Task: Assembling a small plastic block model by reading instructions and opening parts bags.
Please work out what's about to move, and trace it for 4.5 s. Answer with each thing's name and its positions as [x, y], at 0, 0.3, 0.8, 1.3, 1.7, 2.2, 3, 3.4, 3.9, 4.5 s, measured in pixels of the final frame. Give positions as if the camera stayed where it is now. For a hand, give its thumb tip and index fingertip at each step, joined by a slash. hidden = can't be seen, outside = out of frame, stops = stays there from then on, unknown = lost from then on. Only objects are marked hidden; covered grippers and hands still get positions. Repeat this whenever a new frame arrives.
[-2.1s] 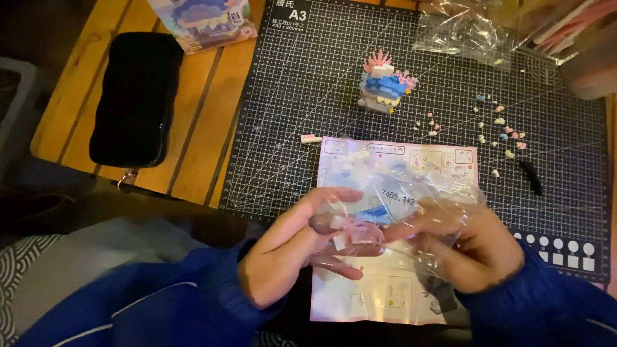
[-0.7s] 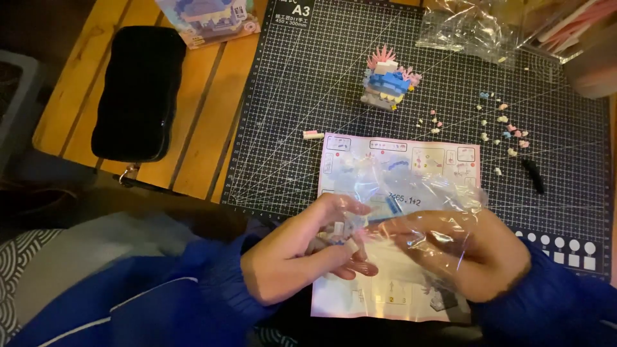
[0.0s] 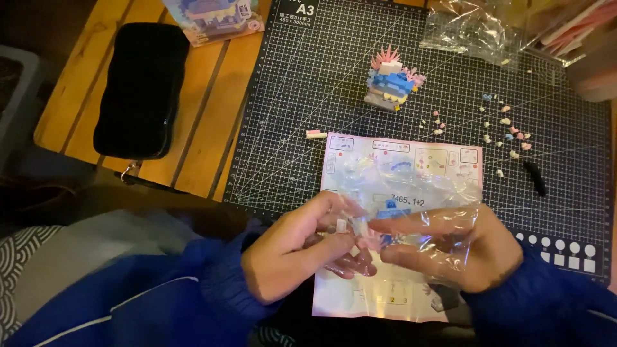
clear plastic parts bag with printed number and blocks inside: [401, 224] [401, 225] [397, 230] [396, 233] [398, 231] [401, 229] [397, 227] [394, 224] [388, 222] [379, 216]
left hand: [353, 239]/[364, 221] [348, 237]/[364, 220] [345, 232]/[375, 224] [344, 223]/[376, 214] [345, 224]/[373, 217] [354, 238]/[359, 236] [353, 239]/[360, 230] [354, 237]/[360, 225] [347, 228]/[353, 213] [339, 230]/[349, 221]
right hand: [387, 259]/[374, 230] [397, 246]/[380, 238] [393, 258]/[373, 234] [395, 258]/[378, 256] [398, 252]/[372, 222] [405, 250]/[384, 237] [379, 249]/[370, 236] [376, 246]/[370, 234] [385, 256]/[374, 241] [387, 242]/[378, 236]

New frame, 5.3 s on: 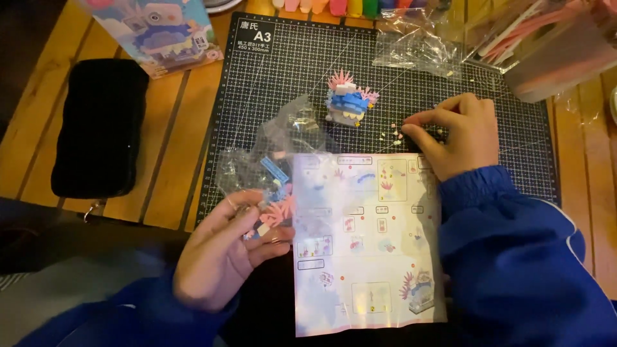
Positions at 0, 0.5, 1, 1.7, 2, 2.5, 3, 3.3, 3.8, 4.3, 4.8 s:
clear plastic parts bag with printed number and blocks inside: [270, 172] [256, 159] [250, 157] [246, 152] [248, 153] [312, 178] [345, 203] [349, 204] [314, 200] [291, 182] [279, 175]
pink-bordered instruction sheet: [367, 239] [367, 239] [367, 239] [368, 232] [367, 232] [371, 227] stops
left hand: [254, 215]/[262, 201] [235, 203]/[241, 189] [229, 199]/[232, 184] [221, 196]/[228, 180] [223, 197]/[229, 181] [268, 217]/[289, 194] [290, 233]/[326, 206] [286, 234]/[331, 204] [269, 224]/[297, 201] [253, 203]/[282, 188] [238, 201]/[265, 185]
right hand: [406, 125]/[411, 119] [429, 139]/[429, 132] [348, 242]/[346, 203] [323, 267]/[315, 224] [322, 270]/[316, 224] [420, 205]/[407, 190] [411, 224]/[381, 212] [409, 224]/[380, 213] [522, 155]/[515, 146] [474, 130]/[477, 124] [474, 117]/[477, 118]

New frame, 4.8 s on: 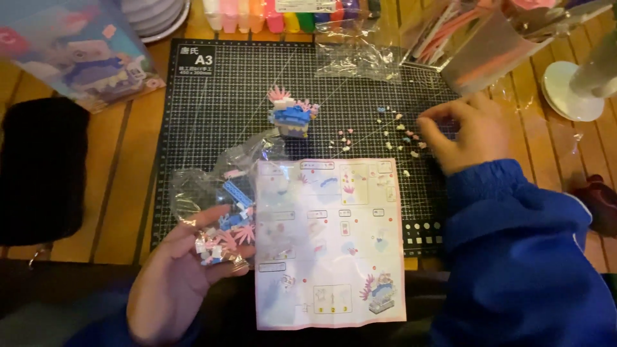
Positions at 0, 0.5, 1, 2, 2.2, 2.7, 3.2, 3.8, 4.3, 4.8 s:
clear plastic parts bag with printed number and blocks inside: [236, 200] [217, 190] [198, 184] [197, 176] [199, 177] [256, 193] [312, 254] [317, 264] [320, 256] [320, 254]
left hand: [194, 234]/[224, 212] [174, 238]/[204, 209] [152, 234]/[183, 200] [146, 231]/[178, 197] [146, 232]/[177, 198] [212, 245]/[243, 213] [255, 268]/[292, 242] [282, 290]/[297, 245] [279, 282]/[294, 239] [282, 280]/[292, 245]
right hand: [419, 122]/[423, 121] [381, 128]/[380, 123] [311, 252]/[303, 219] [319, 248]/[276, 238] [319, 250]/[282, 237] [359, 220]/[347, 206] [348, 280]/[324, 265] [339, 271]/[310, 280] [333, 259]/[304, 251] [331, 265]/[307, 279]

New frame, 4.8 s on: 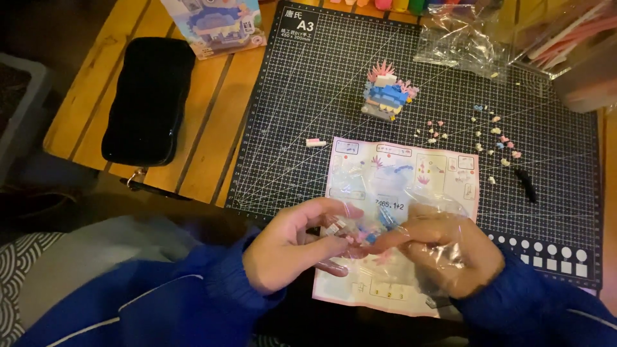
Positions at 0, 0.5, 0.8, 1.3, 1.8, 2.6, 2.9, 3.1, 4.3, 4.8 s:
clear plastic parts bag with printed number and blocks inside: [390, 229] [382, 226] [384, 224] [328, 156] [313, 147] [297, 129] [293, 123] [294, 123] [305, 132] [383, 204]
small pink block piece: hidden hidden hidden [465, 128] [447, 128] stops
left hand: [348, 245]/[360, 216] [353, 245]/[360, 221] [350, 241]/[358, 214] [306, 204]/[310, 177] [298, 199]/[302, 172] [281, 188]/[281, 161] [273, 183]/[272, 154] [274, 185]/[272, 155] [287, 189]/[290, 160] [331, 230]/[343, 193]
right hand: [401, 242]/[372, 250] [366, 252]/[361, 238] [363, 242]/[357, 239] [466, 135]/[473, 134] [453, 131]/[457, 119] [435, 189]/[437, 175] [363, 244]/[366, 211] [364, 243]/[366, 210] [393, 226]/[396, 206] [447, 230]/[423, 222]

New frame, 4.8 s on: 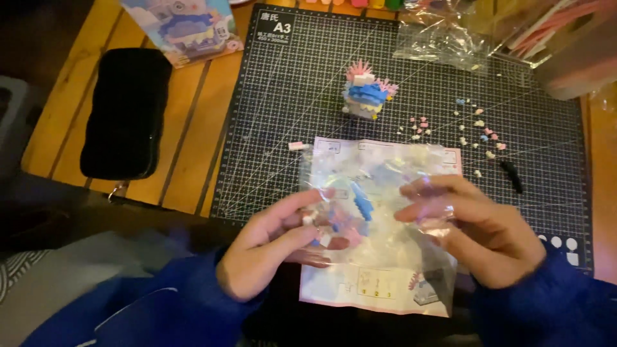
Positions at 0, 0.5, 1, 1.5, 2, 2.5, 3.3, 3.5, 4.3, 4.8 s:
clear plastic parts bag with printed number and blocks inside: [366, 204] [377, 230] [378, 230] [366, 254] [360, 255] [365, 252] [388, 215] [397, 203] [402, 212] [401, 211]
left hand: [315, 234]/[327, 195] [318, 240]/[344, 204] [309, 238]/[334, 213] [300, 245]/[327, 213] [303, 234]/[329, 207] [312, 237]/[335, 210] [338, 221]/[350, 199] [339, 219]/[358, 194] [336, 230]/[369, 199] [335, 225]/[368, 199]
right hand: [430, 227]/[407, 220] [408, 251]/[378, 253] [428, 240]/[415, 218] [386, 248]/[383, 209] [464, 178]/[466, 171] [510, 157]/[513, 149] [473, 217]/[457, 208] [475, 218]/[475, 204] [443, 234]/[412, 249] [439, 234]/[402, 244]

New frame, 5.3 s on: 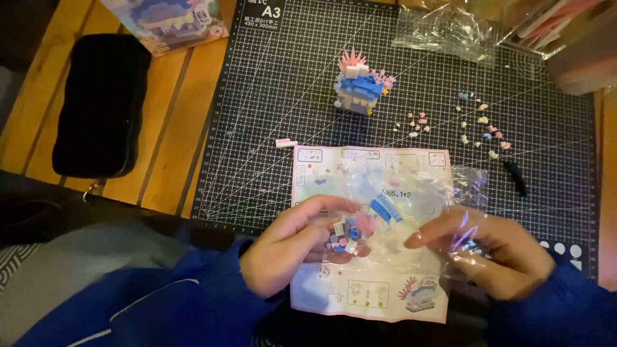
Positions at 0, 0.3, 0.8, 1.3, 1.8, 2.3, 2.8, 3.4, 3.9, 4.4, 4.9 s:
clear plastic parts bag with printed number and blocks inside: [397, 217] [416, 211] [409, 215] [428, 210] [407, 223] [402, 207] [406, 211] [410, 215] [408, 233] [398, 231] [395, 232]
left hand: [332, 219]/[359, 209] [332, 233]/[358, 211] [349, 238]/[364, 215] [344, 232]/[358, 205] [348, 212]/[357, 190] [346, 219]/[345, 164] [346, 218]/[352, 164] [362, 262]/[346, 162] [364, 263]/[353, 173] [364, 249]/[359, 182] [358, 244]/[358, 187]
right hand: [447, 251]/[412, 242] [455, 242]/[439, 231] [440, 245]/[399, 226] [465, 236]/[456, 225] [447, 243]/[454, 255] [476, 219]/[452, 207] [451, 220]/[421, 192] [416, 255]/[415, 183] [427, 246]/[398, 230] [382, 252]/[383, 237] [390, 242]/[377, 230]

